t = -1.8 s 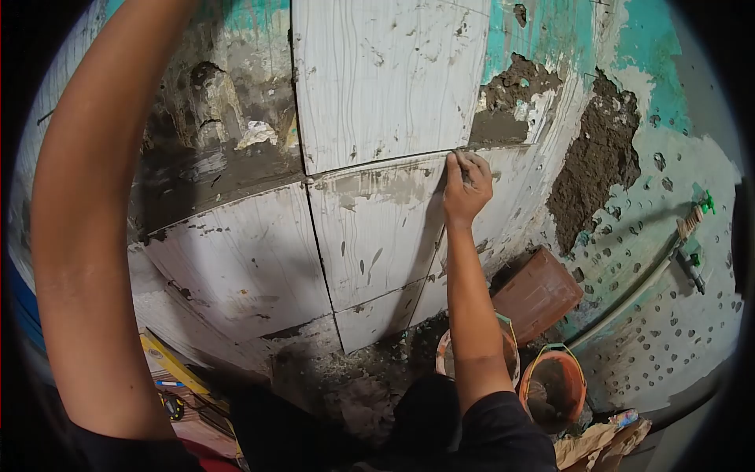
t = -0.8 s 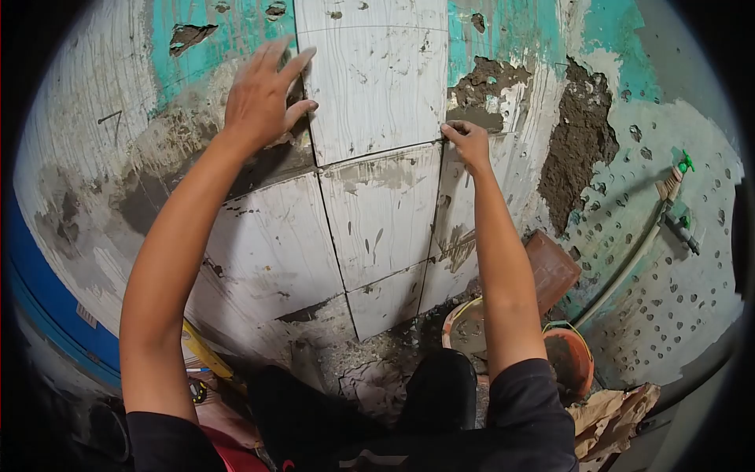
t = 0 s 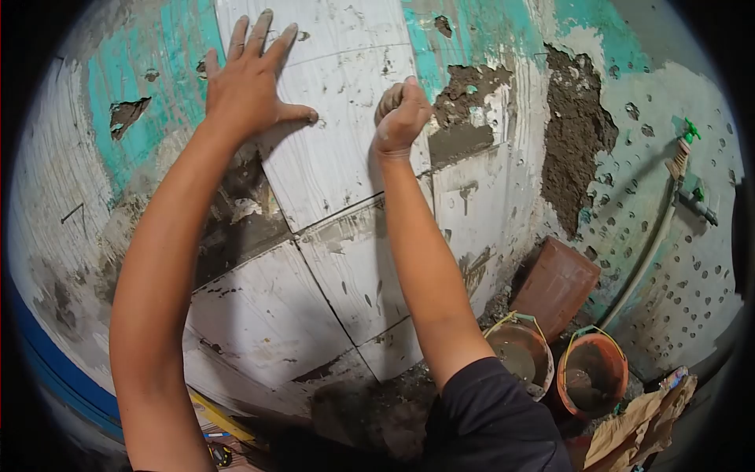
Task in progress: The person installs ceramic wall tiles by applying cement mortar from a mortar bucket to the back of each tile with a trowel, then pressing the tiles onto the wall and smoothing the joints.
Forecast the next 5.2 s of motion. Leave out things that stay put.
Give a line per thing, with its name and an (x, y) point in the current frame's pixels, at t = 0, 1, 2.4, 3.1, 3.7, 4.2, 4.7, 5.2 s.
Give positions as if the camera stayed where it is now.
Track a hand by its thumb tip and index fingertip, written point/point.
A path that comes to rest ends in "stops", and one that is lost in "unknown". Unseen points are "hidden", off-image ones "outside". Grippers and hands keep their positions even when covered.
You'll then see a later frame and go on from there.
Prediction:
right hand: (417, 78)/(404, 108) (389, 50)/(415, 28) (362, 120)/(418, 93) (362, 134)/(409, 95) (362, 135)/(409, 95) (368, 145)/(412, 104) (289, 156)/(292, 118) (278, 209)/(314, 189)

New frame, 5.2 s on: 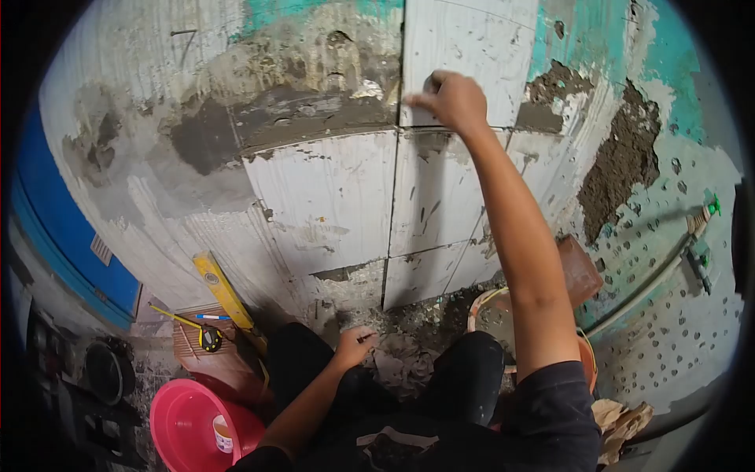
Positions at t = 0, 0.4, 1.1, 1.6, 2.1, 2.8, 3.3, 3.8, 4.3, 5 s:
mortar-covered trowel: hidden hidden hidden (510, 334) (502, 320) (523, 318) (512, 345) (512, 387) (543, 340) (502, 351)
scraper with orange and black handle: hidden hidden hidden (483, 374) (483, 374) (483, 374) (483, 374) (483, 374) (483, 374) (463, 396)
left hand: (376, 338)/(374, 334) (375, 327)/(373, 322) (447, 292)/(443, 295) (470, 296)/(469, 297) (417, 323)/(414, 328) (409, 349)/(405, 352) (459, 353)/(455, 359) (470, 353)/(464, 361) (425, 390)/(415, 394) (461, 398)/(454, 407)
right hand: (405, 100)/(436, 99) (395, 309)/(401, 286) (515, 288)/(515, 288) (517, 348)/(518, 349) (504, 323)/(503, 335) (526, 325)/(520, 331) (510, 367)/(518, 353) (512, 404)/(518, 393) (549, 348)/(548, 348) (513, 354)/(506, 358)

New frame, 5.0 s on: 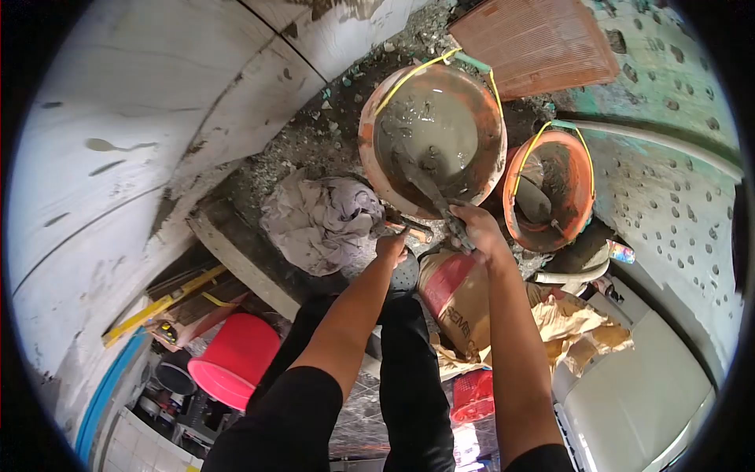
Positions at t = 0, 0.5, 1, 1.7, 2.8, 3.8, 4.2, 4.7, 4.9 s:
mortar-covered trowel: (434, 198) (431, 192) (422, 197) (443, 179) (413, 139) (526, 227) hidden hidden hidden
scraper with orange and black handle: (407, 228) (363, 248) (279, 373) (238, 314) hidden hidden hidden hidden hidden
left hand: (406, 228)/(401, 238) (371, 245)/(372, 248) (295, 399)/(293, 389) (240, 303)/(246, 305) (232, 291)/(225, 277) (257, 345)/(245, 319) unknown
right hand: (453, 208)/(444, 206) (457, 208)/(448, 205) (446, 208)/(438, 211) (461, 207)/(468, 182) (437, 163)/(441, 141) (518, 308)/(528, 293) unknown

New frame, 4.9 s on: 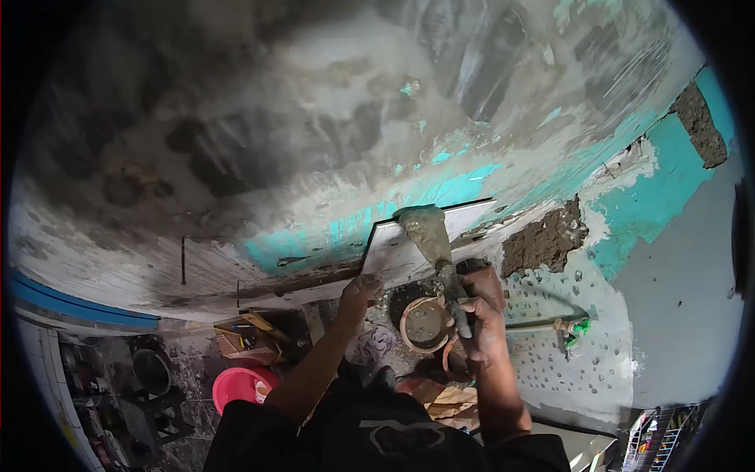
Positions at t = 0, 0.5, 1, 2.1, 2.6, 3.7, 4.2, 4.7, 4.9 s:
mortar-covered trowel: (439, 257) (434, 223) (448, 194) (445, 205) (481, 186) (443, 200) (488, 224) (453, 271) (469, 250)
left hand: (376, 281)/(378, 278) (376, 270)/(380, 270) (387, 251)/(391, 248) (390, 239)/(383, 221) (403, 228)/(388, 224) (390, 224)/(372, 221) (393, 230)/(386, 220) (405, 219)/(408, 208) (404, 219)/(404, 209)
right hand: (467, 301)/(453, 276) (466, 234)/(450, 215) (463, 174)/(472, 179) (452, 207)/(464, 186) (483, 180)/(487, 167) (440, 192)/(449, 176) (522, 229)/(510, 218) (453, 292)/(462, 271) (470, 264)/(472, 246)

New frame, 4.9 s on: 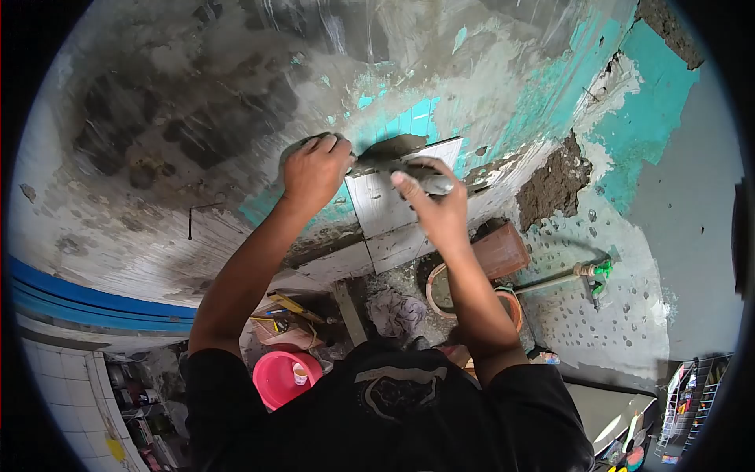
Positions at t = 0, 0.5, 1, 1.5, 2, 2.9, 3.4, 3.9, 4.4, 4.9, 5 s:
mortar-covered trowel: (401, 170) (450, 123) (485, 133) (384, 200) (464, 170) (465, 208) (436, 163) (456, 176) (363, 221) (451, 168) (448, 169)
left hand: (350, 161)/(344, 151) (367, 153)/(387, 122) (377, 131)/(389, 110) (317, 237)/(308, 228) (290, 285)/(281, 282) (304, 322)/(297, 322) (288, 343)/(280, 341) (301, 344)/(294, 344) (307, 344)/(301, 344) (294, 346)/(289, 348) (292, 345)/(288, 347)
right hand: (398, 180)/(409, 169) (447, 112)/(459, 124) (493, 150)/(496, 140) (401, 241)/(400, 221) (470, 211)/(478, 190) (469, 256)/(473, 224) (426, 192)/(443, 179) (448, 209)/(457, 194) (386, 246)/(374, 234) (449, 203)/(460, 183) (450, 206)/(458, 185)

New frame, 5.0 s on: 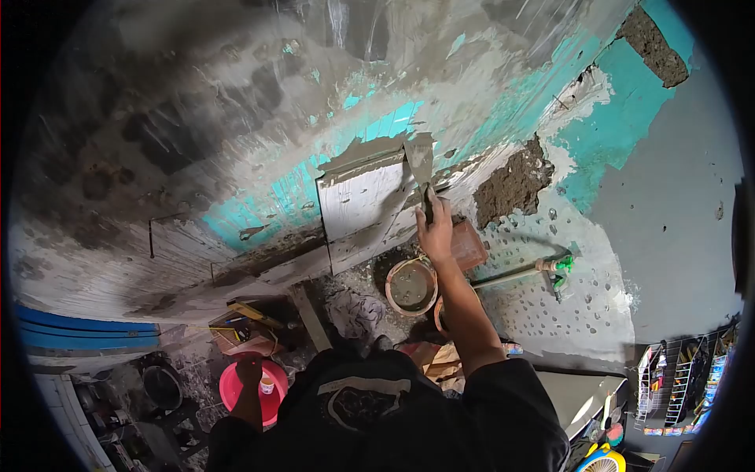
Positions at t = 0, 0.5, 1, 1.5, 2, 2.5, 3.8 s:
mortar-covered trowel: (422, 173) (448, 169) (390, 189) (362, 205) (370, 209) (408, 173) (436, 171)
left hand: (260, 356)/(255, 359) (275, 357)/(272, 360) (269, 356)/(264, 359) (268, 358)/(265, 360) (265, 365)/(261, 367) (270, 359)/(267, 362) (274, 357)/(270, 361)
right hand: (424, 211)/(433, 189) (457, 197)/(452, 182) (400, 208)/(394, 201) (358, 257)/(362, 230) (377, 255)/(382, 230) (436, 213)/(429, 198) (448, 192)/(441, 186)

